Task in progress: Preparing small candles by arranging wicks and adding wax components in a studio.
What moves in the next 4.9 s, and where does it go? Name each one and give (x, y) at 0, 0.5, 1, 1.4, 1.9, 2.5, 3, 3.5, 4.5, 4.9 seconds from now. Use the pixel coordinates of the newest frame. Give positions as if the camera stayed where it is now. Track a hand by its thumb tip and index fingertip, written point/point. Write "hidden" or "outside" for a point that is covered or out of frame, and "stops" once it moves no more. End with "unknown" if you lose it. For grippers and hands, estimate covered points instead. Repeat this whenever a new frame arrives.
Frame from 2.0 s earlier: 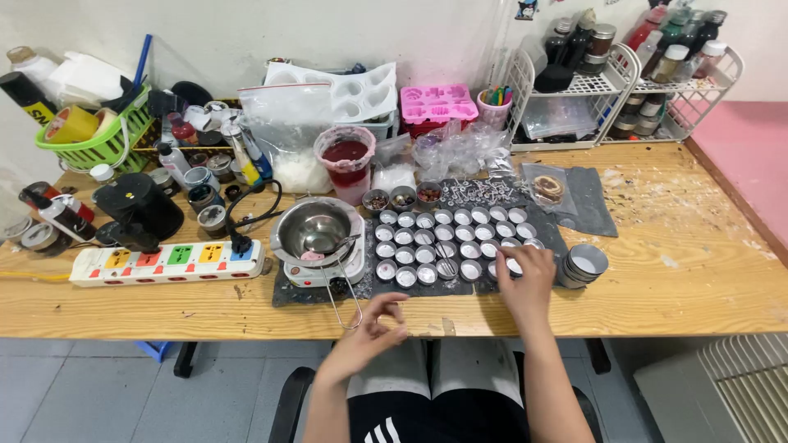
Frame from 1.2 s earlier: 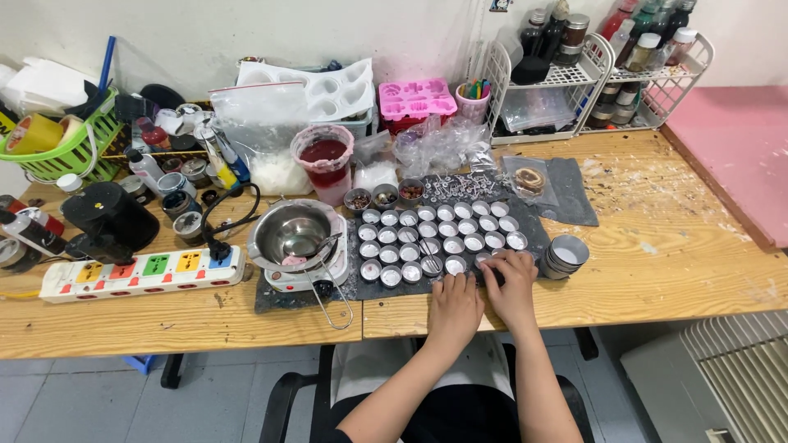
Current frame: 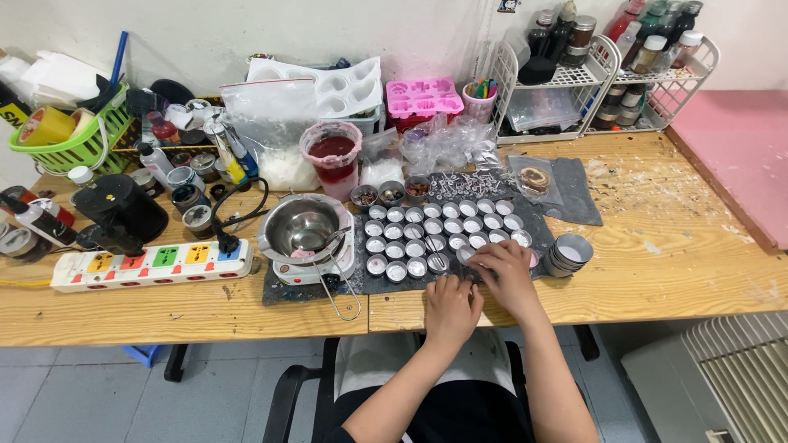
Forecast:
left hand: (476, 290)/(469, 284) (476, 291)/(466, 276) (486, 286)/(466, 264) (486, 282)/(468, 259) (493, 275)/(483, 248) (493, 274)/(482, 262) (495, 275)/(483, 257) (499, 269)/(486, 247) (497, 267)/(484, 253) (498, 267)/(487, 247)
right hand: (474, 271)/(471, 262) (471, 272)/(467, 267) (472, 254)/(469, 250) (486, 255)/(481, 244) (509, 265)/(508, 255) (512, 255)/(510, 250) (508, 266)/(508, 262) (503, 244)/(502, 240) (505, 229)/(506, 226) (505, 241)/(498, 234)

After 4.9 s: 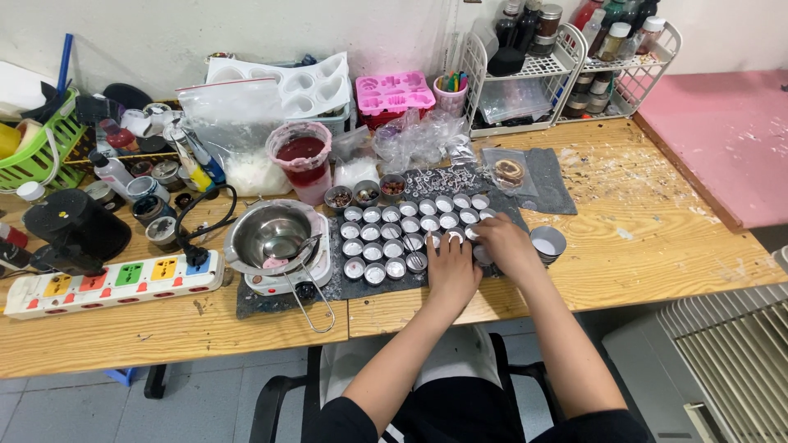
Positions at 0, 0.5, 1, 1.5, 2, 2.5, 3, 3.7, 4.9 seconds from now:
stack of empty metal tins: (547, 245) (547, 245) (541, 240) (536, 211) (536, 210) (546, 209) stops
left hand: (476, 267)/(464, 246) (485, 267)/(486, 243) (492, 262)/(486, 232) (495, 263)/(488, 232) (497, 264)/(489, 230) (496, 267)/(492, 248) (497, 266)/(486, 238) stops
right hand: (481, 240)/(474, 233) (508, 262)/(515, 249) (521, 255)/(559, 224) (520, 227)/(554, 190) (514, 227)/(557, 189) (501, 262)/(512, 235) (504, 248)/(521, 225) (493, 239)/(503, 214) (494, 215)/(499, 193)

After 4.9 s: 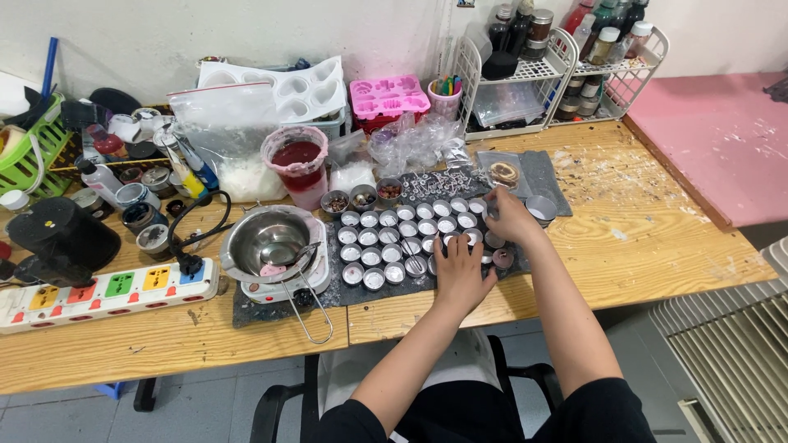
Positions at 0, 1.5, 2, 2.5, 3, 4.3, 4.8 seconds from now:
right hand: (486, 219)/(491, 196) (472, 213)/(476, 210) (465, 221)/(470, 216) (462, 212)/(464, 210) (465, 195)/(468, 194) (461, 202)/(462, 199) (475, 196)/(470, 187)

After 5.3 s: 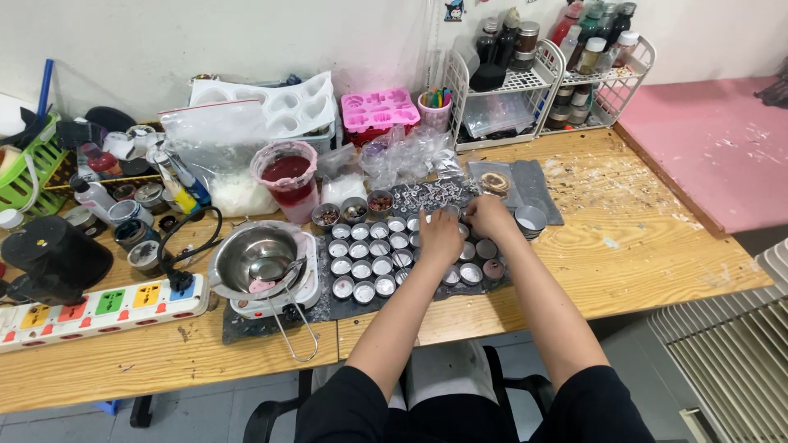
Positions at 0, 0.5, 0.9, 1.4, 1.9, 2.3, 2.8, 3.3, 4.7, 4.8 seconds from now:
left hand: (460, 232)/(452, 215) (459, 231)/(449, 218) (457, 230)/(452, 218) (419, 217)/(423, 215) (422, 214)/(425, 217) (422, 211)/(425, 213) (421, 207)/(421, 209) (423, 216)/(423, 220) (429, 235)/(430, 238) (429, 233)/(431, 237)
right hand: (466, 219)/(468, 213) (471, 200)/(477, 200) (467, 220)/(468, 208) (443, 223)/(439, 220) (442, 236)/(441, 238) (441, 235)/(447, 233) (439, 237)/(444, 236) (450, 231)/(452, 233) (441, 260)/(444, 259) (445, 254)/(447, 252)

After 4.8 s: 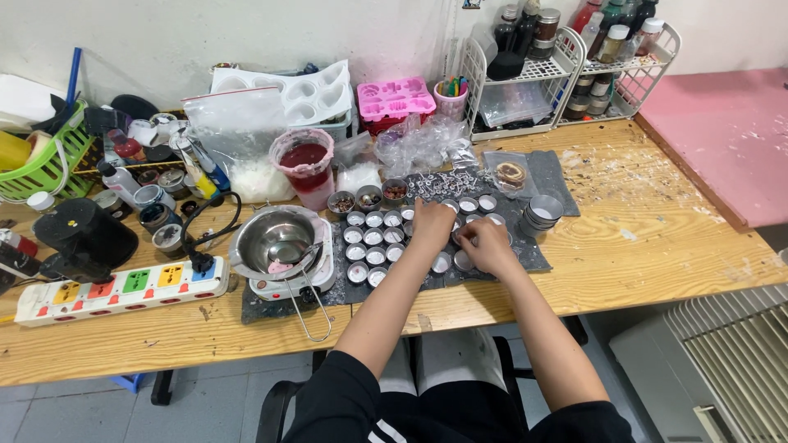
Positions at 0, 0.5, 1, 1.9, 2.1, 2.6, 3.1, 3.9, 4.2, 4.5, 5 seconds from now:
left hand: (443, 220)/(445, 223) (444, 224)/(444, 227) (434, 246)/(434, 236) (295, 306)/(332, 300) (317, 307)/(340, 299) (323, 314)/(342, 312) (323, 311)/(344, 310) (330, 303)/(347, 304) stops
right hand: (459, 239)/(461, 238) (461, 251)/(461, 250) (464, 239)/(473, 232) (430, 244)/(431, 233) (413, 246)/(413, 242) (322, 253)/(313, 243) (325, 261)/(311, 253) (324, 252)/(309, 243) (319, 253)/(309, 245) (320, 259)/(306, 253) (324, 266)/(305, 256)

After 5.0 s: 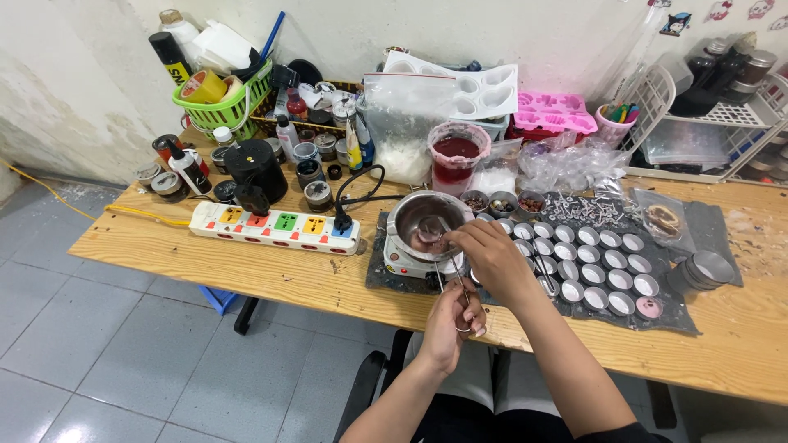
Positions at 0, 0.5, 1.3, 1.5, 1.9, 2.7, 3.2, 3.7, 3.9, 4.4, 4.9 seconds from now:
metal spoon: (440, 234) (451, 232) (459, 241) (453, 242) (466, 229) (433, 244) (451, 220) (442, 227) (448, 218) (443, 224) (456, 236)
right hand: (464, 249)/(451, 234) (477, 257)/(469, 244) (477, 267)/(469, 253) (468, 265)/(461, 253) (482, 246)/(478, 236) (460, 253)/(451, 243) (469, 235)/(461, 224) (460, 243)/(449, 232) (461, 230)/(456, 222) (459, 236)/(455, 228) (490, 214)/(477, 219)

